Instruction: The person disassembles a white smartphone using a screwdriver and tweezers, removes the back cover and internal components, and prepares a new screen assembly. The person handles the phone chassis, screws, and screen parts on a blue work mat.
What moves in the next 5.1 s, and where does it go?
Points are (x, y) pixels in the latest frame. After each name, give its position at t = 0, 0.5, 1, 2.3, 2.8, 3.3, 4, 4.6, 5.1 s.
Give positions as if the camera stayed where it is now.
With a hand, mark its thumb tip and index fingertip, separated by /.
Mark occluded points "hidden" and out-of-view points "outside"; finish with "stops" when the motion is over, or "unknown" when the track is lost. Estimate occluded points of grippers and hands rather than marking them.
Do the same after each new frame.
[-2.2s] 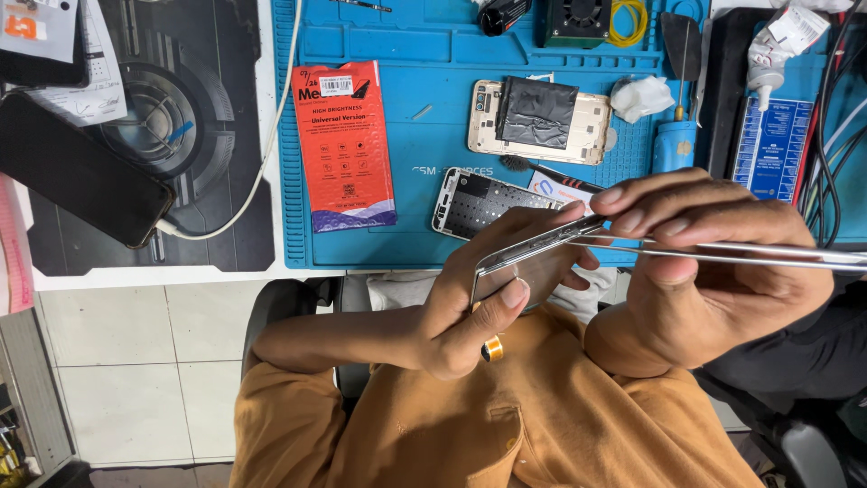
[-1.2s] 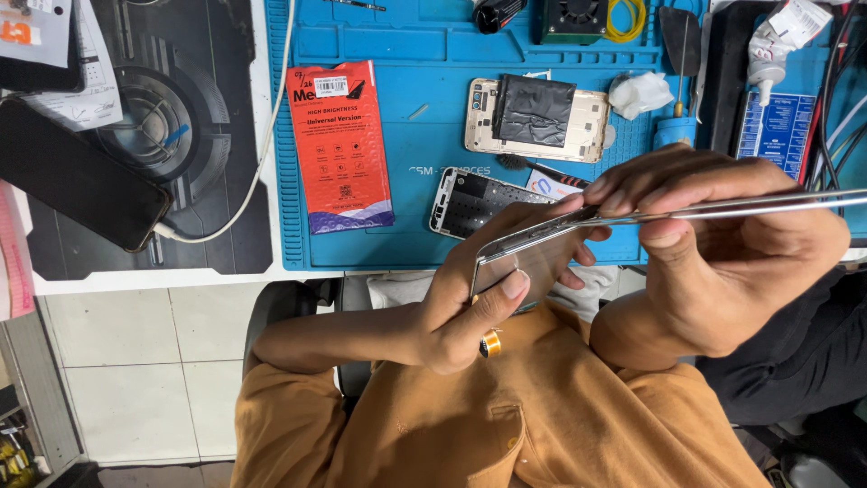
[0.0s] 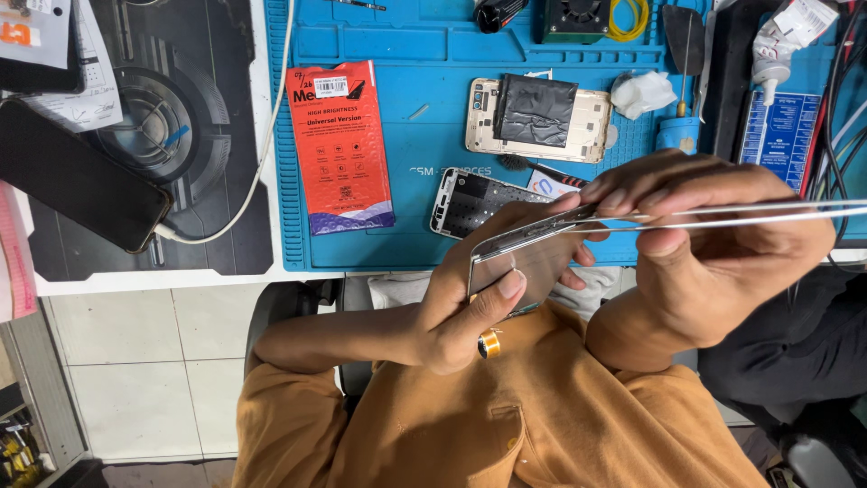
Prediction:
metal tweezers: (732, 216) (735, 219) (735, 196) (727, 186) (731, 206) (730, 186) (730, 171) (733, 243) (712, 255)
right hand: (654, 229)/(662, 201) (642, 221)/(653, 202) (647, 213)/(649, 197) (665, 210)/(660, 186) (645, 218)/(655, 196) (646, 203)/(648, 189) (649, 203)/(643, 192) (668, 248)/(682, 213) (633, 253)/(659, 222)

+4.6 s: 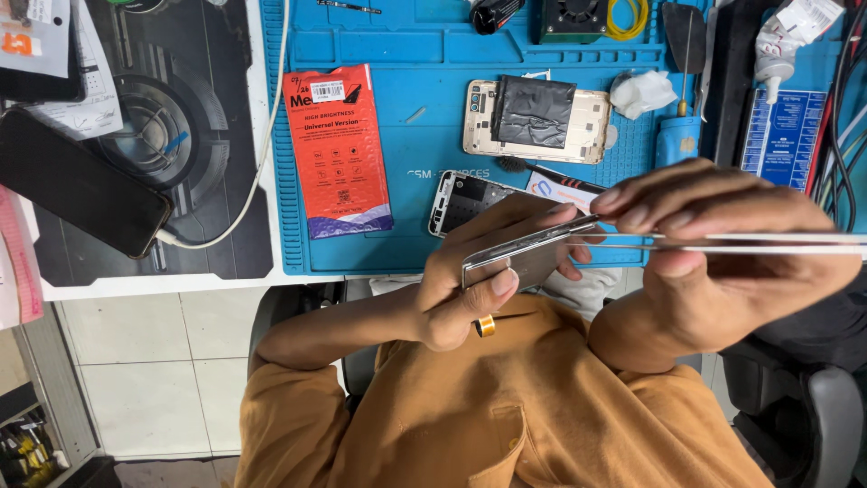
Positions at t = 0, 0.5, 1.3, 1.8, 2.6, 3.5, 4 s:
metal tweezers: (732, 243) (711, 255) (710, 256) (709, 228) (718, 200) stops
left hand: (509, 271)/(559, 214) (508, 265)/(553, 208) (509, 265)/(556, 205) stops
right hand: (665, 248)/(679, 212) (630, 254)/(657, 221) (632, 254)/(656, 221) (620, 233)/(638, 209) (632, 214)/(642, 196) (637, 218)/(639, 195) (634, 223)/(638, 202)

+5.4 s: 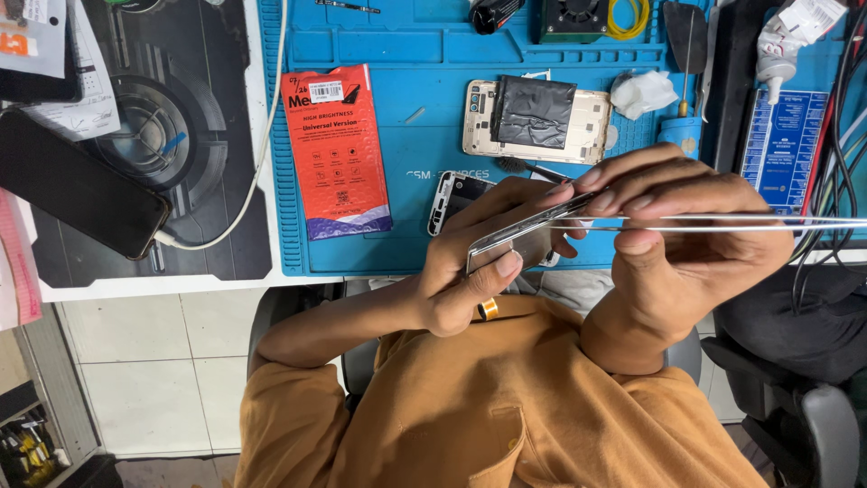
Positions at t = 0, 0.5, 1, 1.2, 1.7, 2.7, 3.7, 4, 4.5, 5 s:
phone display panel with flex cable: (527, 237) (530, 235) (528, 235) (528, 235) (527, 234) (531, 231) (382, 105) (380, 107) (384, 135) (384, 135)
metal tweezers: (718, 224) (722, 216) (716, 195) (717, 191) (715, 191) (713, 178) (686, 156) (734, 214) (780, 327) (783, 334)
left hand: (511, 257)/(555, 195) (515, 254)/(558, 193) (518, 252)/(560, 192) (518, 251)/(558, 188) (518, 249)/(557, 190) (524, 248)/(562, 189) (377, 55)/outside (370, 57)/(333, 4) (577, 308)/(574, 282) (591, 316)/(606, 308)
right hand: (631, 228)/(647, 202) (629, 223)/(647, 197) (619, 212)/(630, 189) (619, 210)/(628, 191) (615, 208)/(621, 189) (628, 207)/(629, 184) (654, 184)/(637, 169) (674, 239)/(674, 213) (677, 313)/(711, 301) (670, 328)/(703, 311)

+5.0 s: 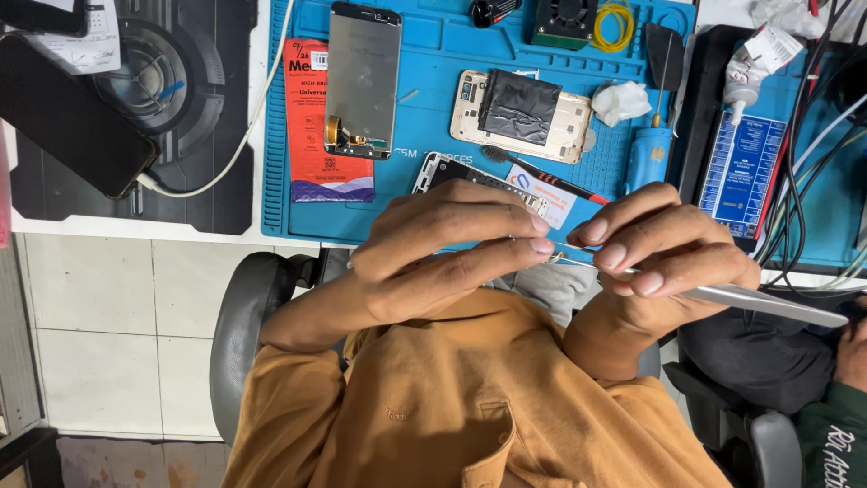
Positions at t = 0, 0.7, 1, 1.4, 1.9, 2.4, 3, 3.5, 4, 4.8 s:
metal tweezers: (704, 289) (727, 239) (706, 334) (724, 326) (705, 316) (719, 214) (721, 241) (705, 210) (634, 112) (414, 83)
left hand: (538, 264)/(547, 243) (522, 257)/(528, 262) (530, 273)/(534, 259) (531, 251)/(531, 232) (537, 225)/(526, 207) (502, 195)/(515, 180) (458, 174)/(474, 151) (436, 177)/(454, 177) (381, 82)/(384, 103) (281, 50)/(303, 87)
right hand: (610, 285)/(639, 270) (693, 234)/(671, 240) (552, 257)/(574, 237) (562, 245)/(576, 231) (545, 231)/(566, 215) (579, 210)/(574, 209) (579, 231)/(570, 226) (547, 190)/(548, 193) (522, 115)/(527, 119) (434, 119)/(438, 109)

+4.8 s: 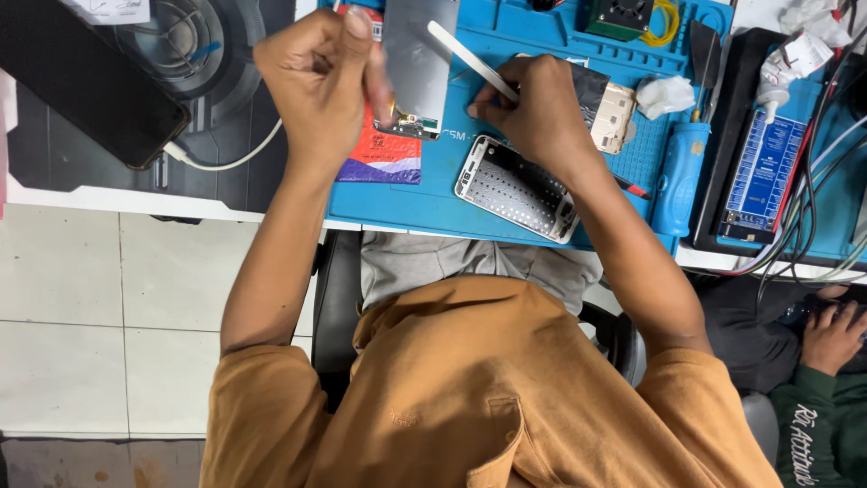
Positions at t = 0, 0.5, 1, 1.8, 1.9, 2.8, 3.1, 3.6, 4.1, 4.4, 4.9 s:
phone display panel with flex cable: (413, 68) (413, 68) (413, 68) (428, 56) (428, 55) (269, 45) (289, 64) stops
metal tweezers: (481, 68) (502, 69) (604, 61) (534, 26) (539, 32) (556, 35) stops
red screen package: (382, 146) (382, 146) (382, 146) (382, 146) (382, 146) (382, 146) (382, 146) (382, 146) (382, 146) (382, 146) (427, 92)
left hand: (370, 17)/(375, 60) (416, 43)/(428, 26) (380, 23)/(396, 49) (451, 59)/(401, 5) (448, 67)/outside (283, 60)/outside (405, 123)/(383, 24) (462, 208)/(496, 99) (480, 152)/(478, 105) (429, 98)/(339, 14) (413, 109)/outside
right hand: (480, 108)/(485, 98) (490, 97)/(507, 104) (599, 79)/(607, 62) (544, 42)/(548, 14) (550, 61)/(558, 36) (598, 148)/(597, 126) (604, 150)/(603, 128) (536, 229)/(560, 170) (567, 183)/(571, 154) (550, 183)/(558, 152) (523, 230)/(549, 155)

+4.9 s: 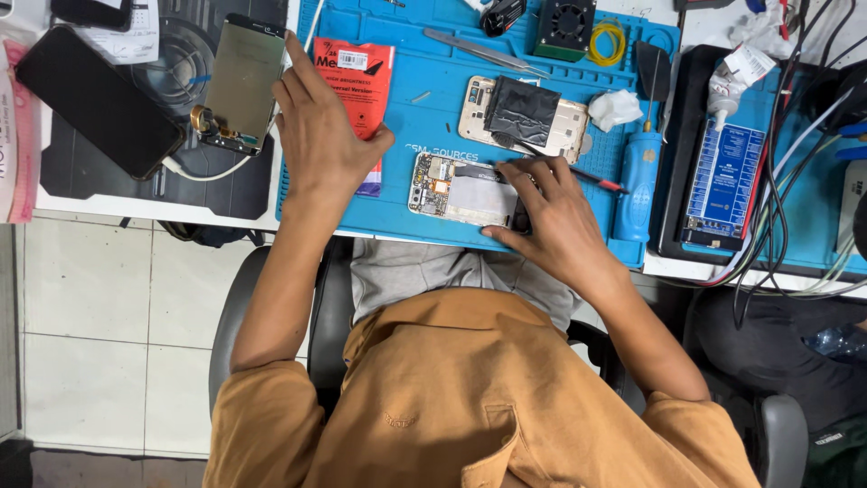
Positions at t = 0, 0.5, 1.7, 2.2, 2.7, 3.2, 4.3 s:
red screen package: (358, 102) (474, 119) (498, 114) (401, 138) (416, 156) (434, 156) (392, 133)
left hand: (384, 131)/(284, 37) (463, 182)/(457, 72) (449, 170)/(497, 89) (423, 225)/(425, 106) (453, 139)/(468, 125) (466, 147)/(485, 134) (443, 122)/(453, 104)
right hand: (485, 236)/(503, 165) (532, 161)/(541, 122) (531, 173)/(539, 116) (470, 163)/(460, 134) (502, 172)/(476, 143) (526, 188)/(495, 161) (472, 167)/(461, 145)

